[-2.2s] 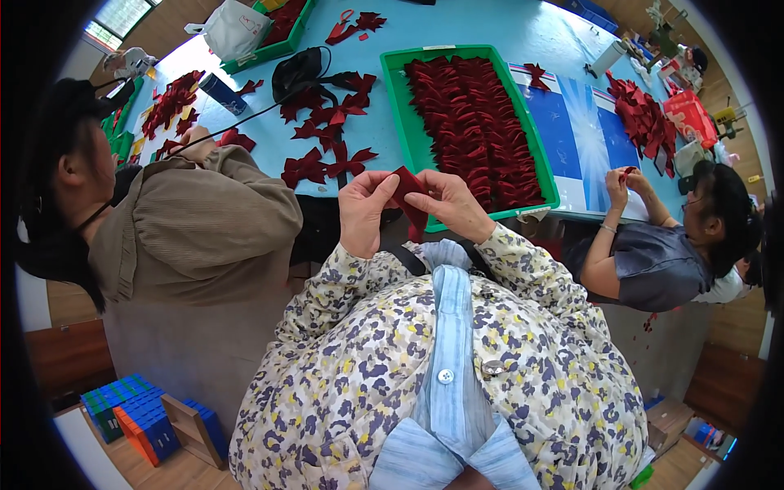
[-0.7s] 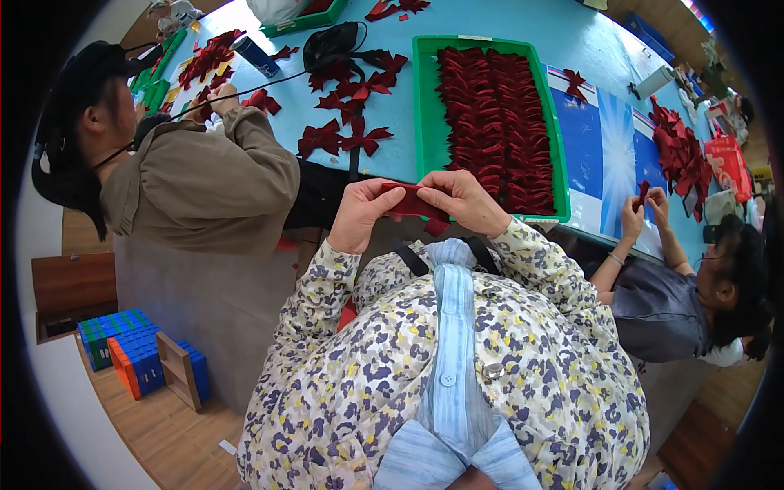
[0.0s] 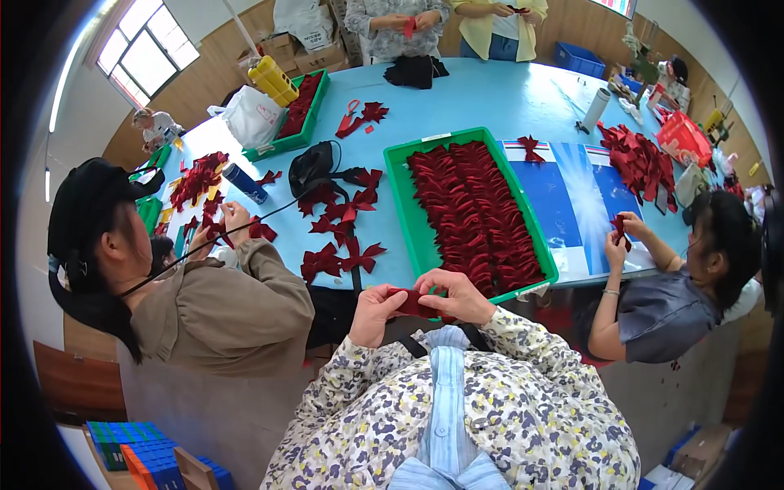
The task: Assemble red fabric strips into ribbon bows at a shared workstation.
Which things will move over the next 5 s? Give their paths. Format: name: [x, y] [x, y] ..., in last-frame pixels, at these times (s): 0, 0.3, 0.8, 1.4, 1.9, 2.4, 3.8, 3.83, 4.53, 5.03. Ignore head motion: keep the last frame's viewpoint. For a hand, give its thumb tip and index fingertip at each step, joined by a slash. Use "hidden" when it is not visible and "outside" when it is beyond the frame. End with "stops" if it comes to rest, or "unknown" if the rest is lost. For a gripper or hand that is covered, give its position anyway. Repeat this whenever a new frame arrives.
red fabric ribbon strip: [414, 304] [408, 296] [398, 301] [398, 309] [393, 313] [395, 316] [394, 321] [394, 321] [399, 310] [406, 302]
left hand: [402, 291]/[408, 292] [396, 285]/[402, 286] [390, 292]/[399, 294] [387, 300]/[397, 296] [388, 303]/[397, 300] [387, 304]/[396, 303] [392, 307]/[397, 306] [392, 307]/[397, 306] [393, 297]/[398, 298] [394, 288]/[397, 288]
right hand: [424, 299]/[426, 294] [420, 288]/[427, 282] [369, 338]/[374, 332] [413, 298]/[409, 293] [410, 304]/[408, 299] [410, 307]/[406, 299] [414, 316]/[404, 311] [415, 316]/[404, 310] [437, 305]/[434, 298] [423, 302]/[420, 294]

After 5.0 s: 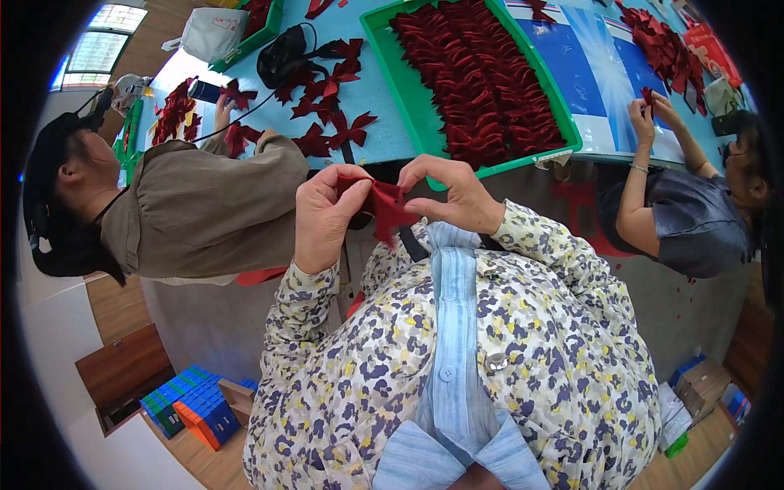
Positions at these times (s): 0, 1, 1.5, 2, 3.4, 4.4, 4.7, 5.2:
red fabric ribbon strip: [386, 205] [355, 219] [364, 204] [338, 201] [368, 219] [378, 232] [374, 232] [373, 227]
left hand: [364, 182]/[369, 182] [338, 198]/[345, 192] [342, 188]/[348, 182] [315, 193]/[320, 185] [337, 206]/[342, 201] [361, 215]/[365, 210] stops
right hand: [414, 202]/[410, 189] [376, 173]/[373, 165] [396, 207]/[399, 188] [384, 197]/[377, 183] [437, 202]/[424, 201] [400, 219]/[399, 217] [396, 217]/[398, 217] [393, 212]/[397, 211]

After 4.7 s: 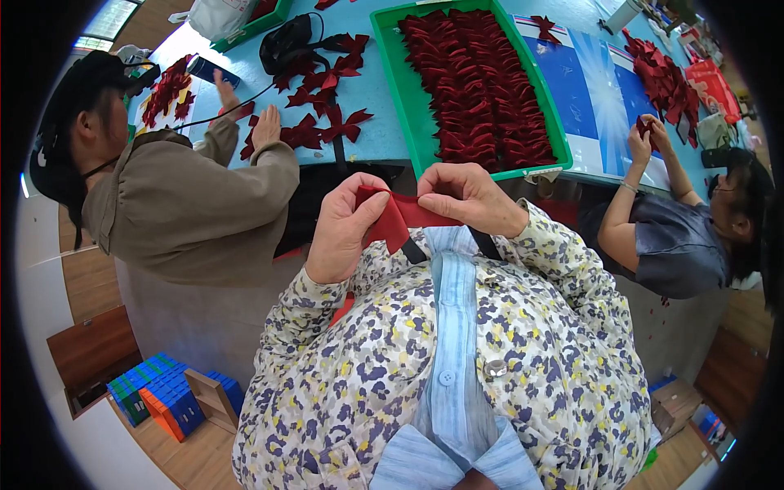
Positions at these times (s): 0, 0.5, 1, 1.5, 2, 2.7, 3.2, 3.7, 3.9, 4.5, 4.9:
left hand: [383, 194]/[387, 190] [380, 192]/[384, 188] [385, 191]/[388, 187] [385, 196]/[389, 190] [396, 200]/[399, 196] [393, 198]/[394, 189] [398, 199]/[403, 189] [397, 204]/[399, 192] [400, 205]/[401, 194] stops
right hand: [424, 203]/[425, 204] [419, 198]/[422, 197] [416, 192]/[422, 189] [416, 193]/[419, 187] [413, 195]/[417, 190] [411, 196]/[415, 191] [413, 196]/[415, 192] [413, 201]/[416, 196] [415, 201]/[417, 198] [414, 205]/[414, 203] [410, 210]/[411, 204]

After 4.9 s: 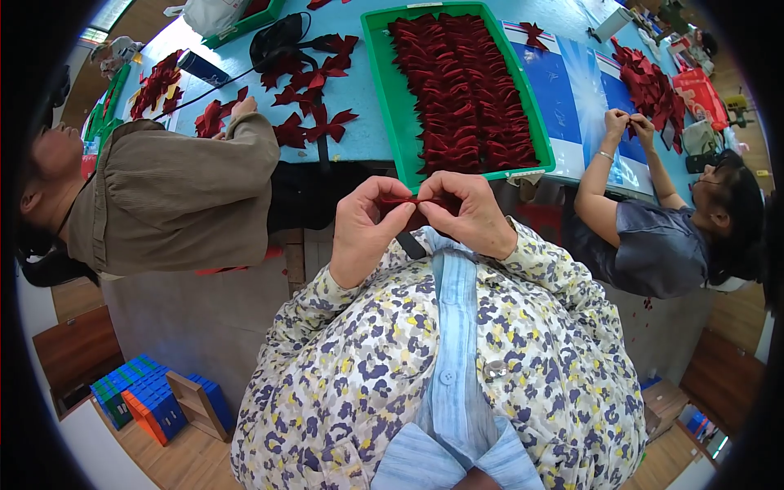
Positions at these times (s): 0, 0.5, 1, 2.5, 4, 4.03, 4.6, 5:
red fabric ribbon strip: [415, 214] [423, 218] [436, 217] [407, 189] [471, 185] [472, 187] [484, 208] [470, 188]
left hand: [410, 203]/[412, 195] [414, 208]/[415, 201] [421, 216]/[420, 213] [400, 188]/[403, 184] [446, 172]/[460, 162] [447, 173]/[462, 162] [459, 202]/[470, 190] [444, 179]/[454, 169]
right hand: [424, 207]/[425, 201] [430, 204]/[427, 202] [450, 205]/[450, 204] [413, 170]/[412, 159] [506, 227]/[533, 208] [513, 222]/[540, 202] [525, 169]/[505, 179] [485, 215]/[474, 216]

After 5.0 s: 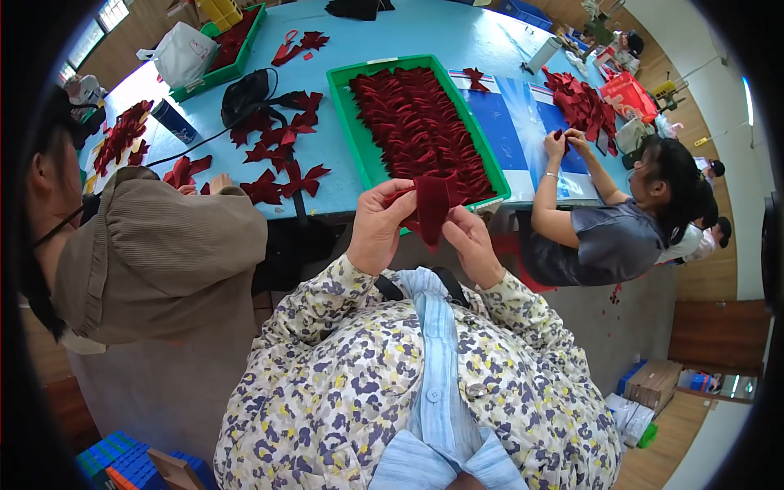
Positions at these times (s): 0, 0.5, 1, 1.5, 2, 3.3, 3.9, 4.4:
red fabric ribbon strip: [434, 202] [430, 206] [424, 212] [429, 224] [432, 220] [428, 224] [424, 216] [430, 213]
left hand: [414, 194]/[421, 187] [409, 203]/[412, 198] [407, 203]/[409, 198] [408, 214]/[409, 205] [413, 212]/[415, 203] [408, 207]/[408, 202] stops
right hand: [448, 223]/[439, 227] [450, 217]/[448, 219] [428, 208]/[418, 210] [430, 207]/[420, 209] [434, 206]/[426, 207] [433, 218]/[423, 227] [429, 224]/[430, 214] [436, 224]/[439, 210]

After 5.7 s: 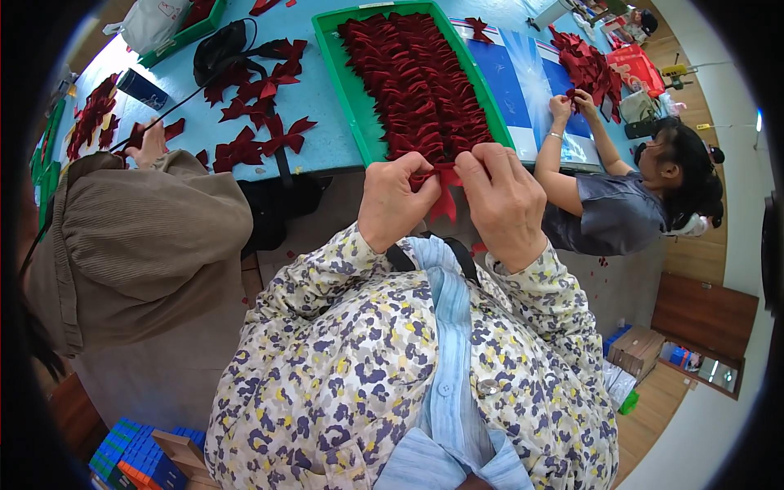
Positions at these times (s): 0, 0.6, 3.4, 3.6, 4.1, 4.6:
red fabric ribbon strip: [442, 184] [487, 208] [481, 209] [476, 215] [468, 208] [468, 212]
left hand: [434, 176]/[429, 173] [457, 203]/[455, 206] [469, 214]/[464, 219] [462, 223]/[458, 226] [461, 217]/[456, 220] [456, 218]/[452, 221]
right hand: [469, 169]/[467, 157] [510, 196]/[511, 177] [492, 144]/[475, 146] [484, 153]/[469, 155] unknown

